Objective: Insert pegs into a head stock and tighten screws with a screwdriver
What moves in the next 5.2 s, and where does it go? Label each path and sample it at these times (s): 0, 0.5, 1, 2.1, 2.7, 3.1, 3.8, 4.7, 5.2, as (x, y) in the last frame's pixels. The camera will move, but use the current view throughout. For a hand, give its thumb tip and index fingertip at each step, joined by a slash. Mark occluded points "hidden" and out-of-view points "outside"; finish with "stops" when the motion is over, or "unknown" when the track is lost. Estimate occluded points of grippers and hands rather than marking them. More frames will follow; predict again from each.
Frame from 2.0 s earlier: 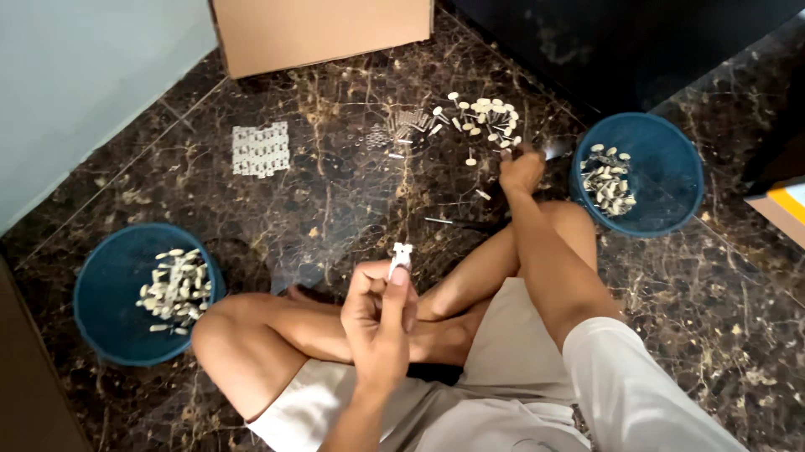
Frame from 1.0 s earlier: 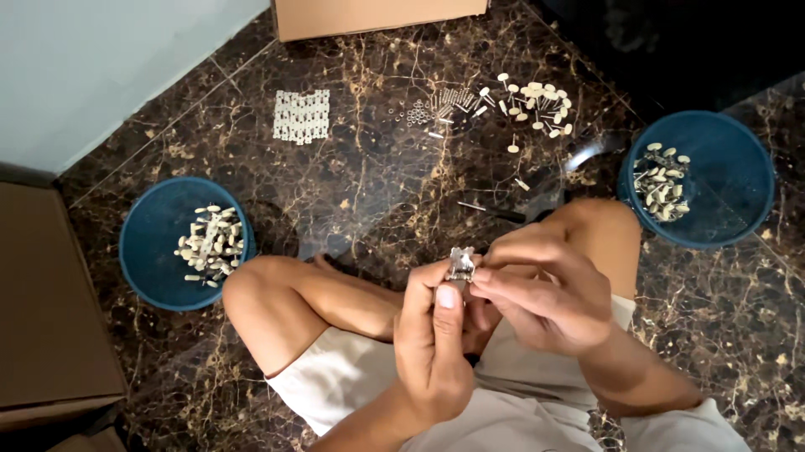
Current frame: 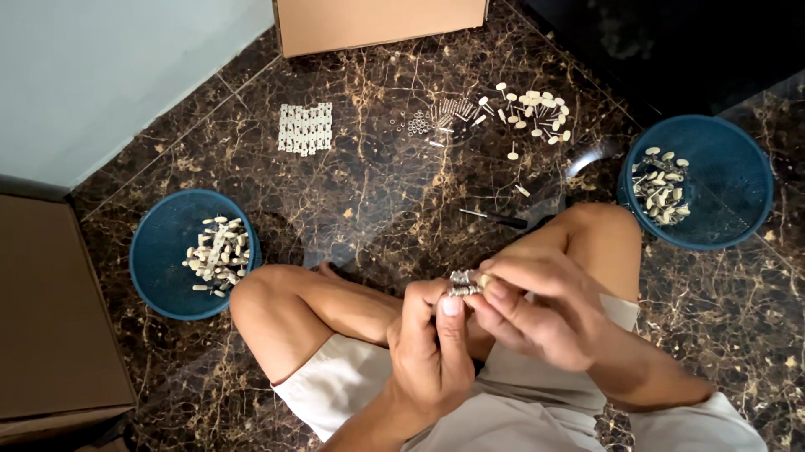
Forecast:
metal tuner mounting plate: (460, 284) (452, 283) (443, 275) (384, 256) (416, 249) (420, 253) (419, 249) (394, 256) (396, 265)
tuning peg with cream knob: (478, 285) (476, 285) (468, 278) (402, 259) (435, 256) (439, 253) (437, 250) (411, 259) (415, 267)
left hand: (449, 307)/(456, 297) (443, 306)/(449, 301) (436, 297)/(445, 294) (380, 269)/(394, 277) (412, 257)/(422, 242) (420, 270)/(414, 237) (417, 262)/(417, 243) (390, 269)/(391, 255) (394, 278)/(395, 263)
right hand: (485, 299)/(489, 270) (483, 298)/(473, 286) (474, 291)/(472, 265) (493, 145)/(490, 143) (435, 252)/(428, 241) (438, 246)/(431, 243) (434, 241)/(439, 219) (434, 169)/(432, 171) (448, 192)/(439, 191)

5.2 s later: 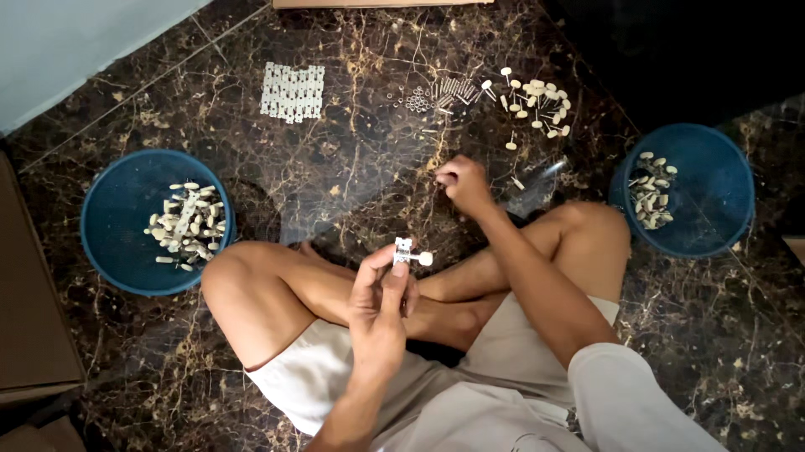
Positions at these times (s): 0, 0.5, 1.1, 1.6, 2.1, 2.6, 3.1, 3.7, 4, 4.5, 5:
metal tuner mounting plate: (401, 255) (397, 261) (419, 254) (432, 256) (447, 261) (450, 263) (451, 263) (446, 261) (443, 260) (443, 261) (427, 279)
tuning peg with cream knob: (421, 259) (416, 263) (440, 255) (455, 252) (467, 252) (472, 257) (472, 257) (470, 256) (467, 255) (465, 255) (445, 259)
small metal gear: hidden hidden hidden (472, 267) (456, 264) (458, 267) (455, 265) (451, 263) (447, 261) (446, 260) (427, 265)
left hand: (398, 269)/(399, 253) (393, 274)/(396, 256) (418, 271)/(403, 238) (433, 276)/(411, 247) (436, 280)/(416, 241) (438, 285)/(419, 244) (437, 288)/(420, 244) (436, 284)/(422, 245) (432, 281)/(423, 244) (432, 279)/(425, 245) (419, 275)/(417, 250)
right hand: (445, 177)/(435, 175) (436, 185)/(437, 180) (462, 205)/(468, 209) (469, 270)/(472, 259) (459, 270)/(469, 262) (461, 278)/(467, 269) (455, 272)/(466, 271) (459, 270)/(465, 265) (459, 271)/(463, 266) (457, 271)/(449, 267) (518, 174)/(514, 173)

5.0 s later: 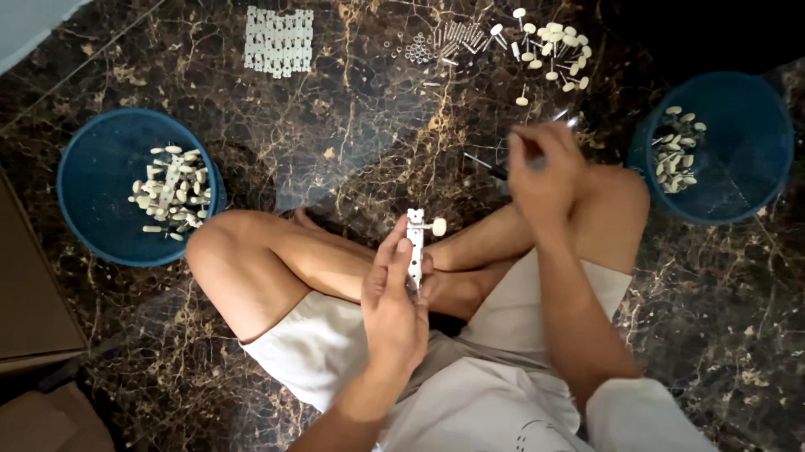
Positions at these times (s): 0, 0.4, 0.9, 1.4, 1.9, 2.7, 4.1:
metal tuner mounting plate: (415, 249) (405, 251) (419, 250) (425, 249) (428, 257) (431, 259) (434, 254)
tuning peg with cream knob: (434, 227) (424, 231) (441, 230) (448, 228) (450, 231) hidden (457, 233)
small metal gear: (415, 234) (404, 237) (419, 236) (425, 234) (431, 240) stops
left hand: (406, 245)/(405, 217) (394, 251)/(392, 222) (408, 250)/(404, 218) (413, 250)/(408, 216) (417, 255)/(408, 221) (423, 253)/(419, 220) (423, 253)/(419, 222)
right hand: (517, 132)/(513, 131) (454, 142)/(450, 137) (439, 144)/(440, 145) (468, 231)/(472, 227) (442, 254)/(436, 242) (444, 250)/(440, 236) (475, 253)/(467, 248)

